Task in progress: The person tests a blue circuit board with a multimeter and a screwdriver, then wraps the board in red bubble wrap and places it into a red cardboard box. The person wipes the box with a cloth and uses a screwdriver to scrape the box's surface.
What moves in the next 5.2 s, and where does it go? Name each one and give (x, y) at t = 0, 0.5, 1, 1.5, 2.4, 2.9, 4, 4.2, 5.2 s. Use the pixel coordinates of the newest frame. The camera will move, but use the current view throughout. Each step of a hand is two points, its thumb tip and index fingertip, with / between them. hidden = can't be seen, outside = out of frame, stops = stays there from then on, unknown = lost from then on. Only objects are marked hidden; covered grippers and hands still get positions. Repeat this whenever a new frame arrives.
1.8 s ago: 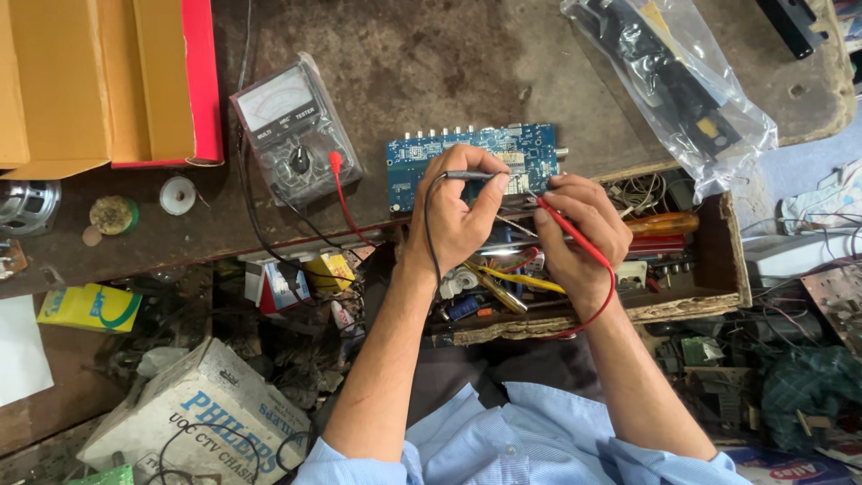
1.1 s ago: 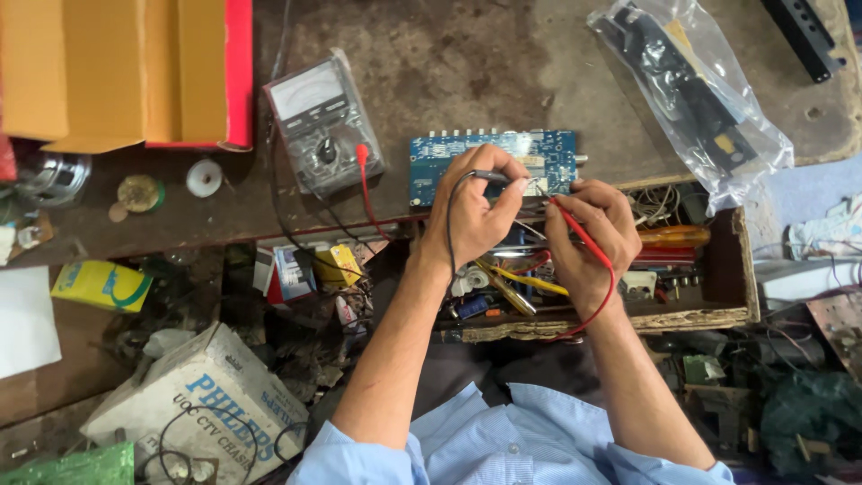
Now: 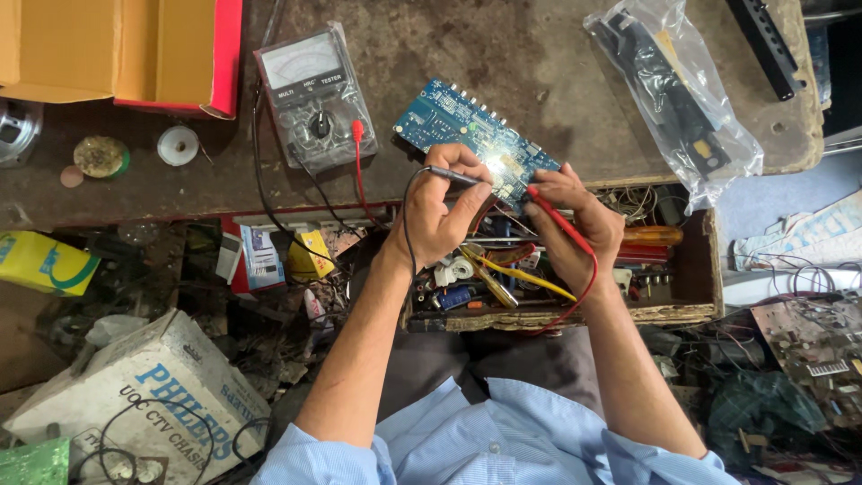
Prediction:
black multimeter probe: (455, 176) (454, 197) (476, 203) (482, 163) (417, 376) (414, 382) hidden hidden hidden
red multimeter probe: (559, 220) (560, 239) (580, 250) (601, 201) (499, 374) (540, 336) hidden hidden hidden
left hand: (484, 187)/(476, 169) (483, 208)/(473, 200) (506, 211)/(496, 203) (523, 164)/(508, 154) (456, 398)/(445, 344) (433, 409)/(445, 402) (17, 31)/(9, 27) unknown
right hand: (530, 204)/(542, 193) (530, 220)/(535, 213) (550, 227)/(553, 222) (587, 192)/(589, 178) (460, 446)/(480, 357) (508, 285)/(527, 286) (517, 362)/(529, 342) (531, 328)/(544, 325) (665, 303)/(682, 294)

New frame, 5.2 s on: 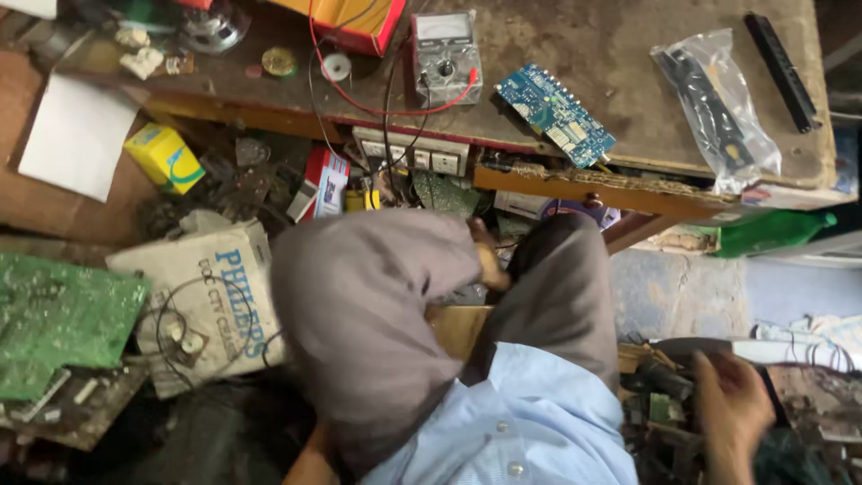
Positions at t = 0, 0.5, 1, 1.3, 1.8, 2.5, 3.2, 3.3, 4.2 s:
blue circuit board: (555, 116) (555, 116) (555, 116) (555, 116) (555, 116) (555, 116) (555, 116) (555, 116) (538, 129)
yellow-handled soldering iron: hidden hidden hidden (535, 249) (541, 272) (552, 317) (335, 100) (370, 110) (630, 180)
left hand: (387, 371)/(384, 366) (391, 388)/(389, 387) (343, 304)/(342, 305) (215, 254)/(267, 242) (339, 262)/(420, 263) (371, 289)/(434, 286) (400, 289)/(439, 269) (398, 289)/(437, 269) (508, 137)/(484, 147)
right hand: (703, 356)/(721, 354) (631, 252)/(646, 250) (534, 320)/(546, 326) (530, 253)/(554, 249) (552, 217)/(549, 223) (594, 330)/(574, 317) (367, 115)/(357, 117) (423, 133)/(405, 131) (645, 230)/(648, 200)

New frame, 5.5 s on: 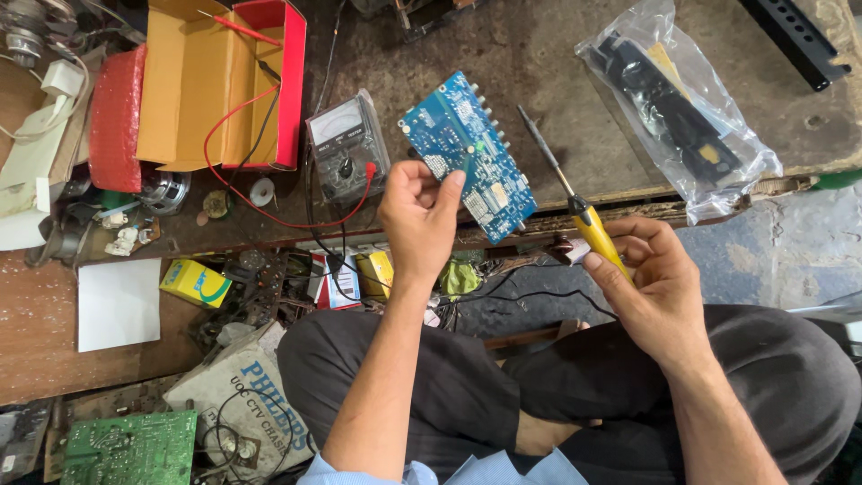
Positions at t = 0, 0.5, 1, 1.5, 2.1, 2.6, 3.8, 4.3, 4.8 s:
blue circuit board: (467, 158) (438, 138) (460, 174) (477, 185) (475, 188) (477, 194) (481, 185) (461, 179) (472, 186)
yellow-handled soldering iron: (585, 218) (583, 219) (622, 200) (628, 197) (629, 195) (633, 195) (628, 196) stops
left hand: (455, 174)/(435, 170) (434, 167)/(401, 154) (462, 194)/(468, 185) (496, 221)/(494, 199) (524, 221)/(506, 177) (526, 200)/(521, 179) (489, 222)/(486, 169) (468, 198)/(468, 157) (463, 211)/(476, 173)
right hand: (591, 261)/(605, 227) (588, 262)/(606, 229) (620, 244)/(645, 216) (626, 239)/(649, 213) (626, 237)/(650, 211) (627, 238)/(653, 213) (624, 237)/(649, 211) stops

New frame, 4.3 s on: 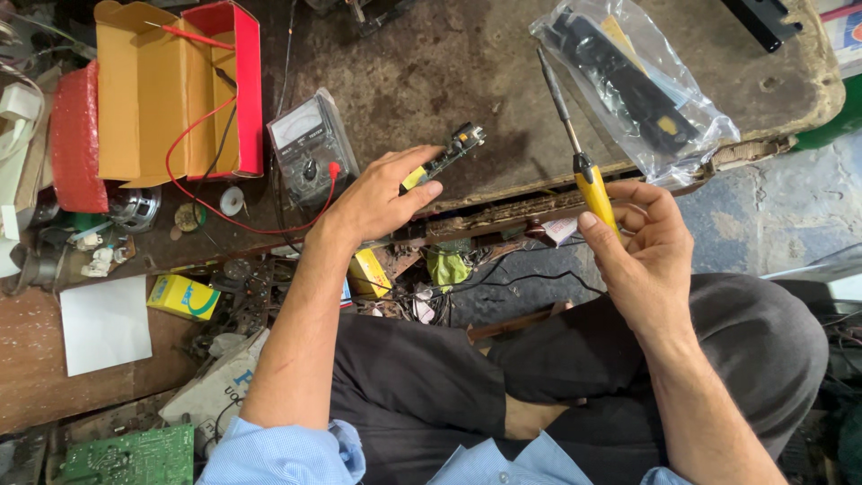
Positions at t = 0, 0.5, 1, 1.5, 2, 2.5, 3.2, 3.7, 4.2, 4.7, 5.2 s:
blue circuit board: (423, 170) (434, 177) (433, 205) (437, 198) (427, 187) (403, 170) (407, 162) (427, 179) (438, 160) (426, 156) (434, 144)
yellow-handled soldering iron: (586, 175) (587, 176) (588, 177) (586, 174) (586, 173) (584, 176) (562, 199) (548, 212) (568, 199) (572, 189) (577, 180)
left hand: (437, 189)/(435, 147) (435, 202)/(443, 162) (420, 225)/(430, 201) (423, 217)/(435, 193) (419, 209)/(425, 179) (405, 182)/(408, 120) (407, 128)/(423, 97) (427, 140)/(440, 131) (427, 149)/(414, 103) (427, 215)/(372, 180) (449, 186)/(399, 125)
right hand: (588, 219)/(609, 188) (588, 219)/(608, 190) (590, 218)/(609, 190) (588, 217)/(608, 189) (588, 217)/(609, 189) (586, 217)/(606, 190) (568, 235)/(582, 206) (562, 242)/(568, 214) (580, 228)/(585, 202) (582, 221)/(589, 193) (585, 212)/(593, 185)

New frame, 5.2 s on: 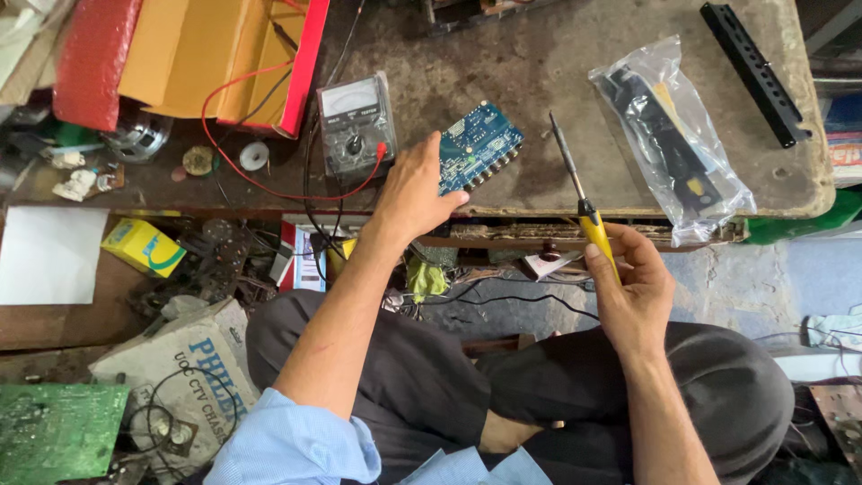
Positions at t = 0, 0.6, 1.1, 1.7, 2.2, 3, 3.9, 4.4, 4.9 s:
blue circuit board: (461, 155) (461, 162) (468, 188) (462, 197) (440, 187) (489, 193) (516, 194) stops
yellow-handled soldering iron: (590, 218) (587, 221) (585, 219) (592, 219) (572, 237) (583, 240) (591, 275) (579, 262) (570, 251)
left hand: (464, 198)/(431, 129) (450, 185)/(437, 137) (465, 232)/(461, 192) (522, 211)/(507, 160) (401, 134)/(456, 127) (452, 122)/(497, 126) (472, 124)/(506, 121) (470, 121)/(515, 121) (469, 121)/(517, 120)
right hand: (592, 248)/(603, 226) (589, 249)/(599, 227) (588, 250)/(599, 228) (594, 250)/(604, 227) (579, 268)/(592, 241) (589, 270)/(601, 246) (600, 305)/(614, 281) (588, 289)/(599, 268) (578, 276)/(588, 254)

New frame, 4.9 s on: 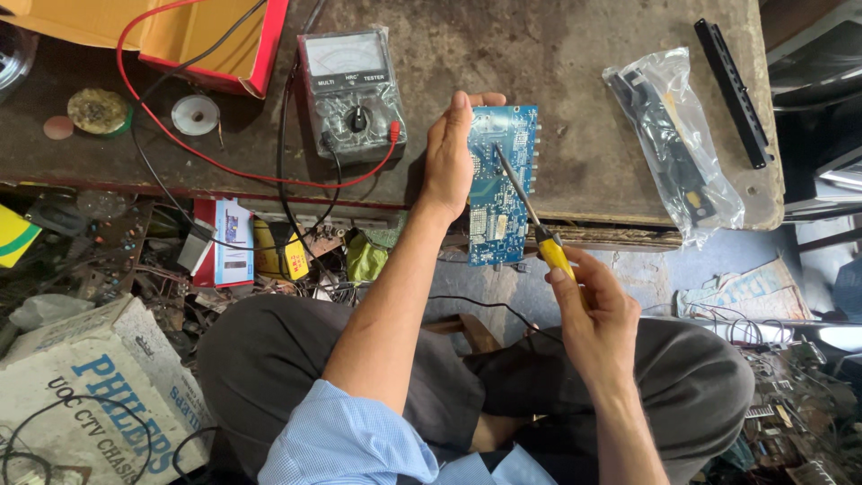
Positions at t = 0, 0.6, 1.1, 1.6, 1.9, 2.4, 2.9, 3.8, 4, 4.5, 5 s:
yellow-handled soldering iron: (548, 245) (543, 241) (540, 240) (544, 242) (541, 241) (538, 242) (539, 245) (538, 244) (541, 244) (538, 244) (574, 238)
right hand: (557, 271)/(563, 249) (553, 267)/(554, 246) (549, 267)/(551, 245) (550, 266)/(558, 246) (548, 268)/(555, 246) (548, 269)/(554, 247) (548, 271)/(554, 250) (546, 269)/(552, 248) (547, 269)/(555, 248) (547, 268)/(551, 246) (583, 267)/(590, 245)

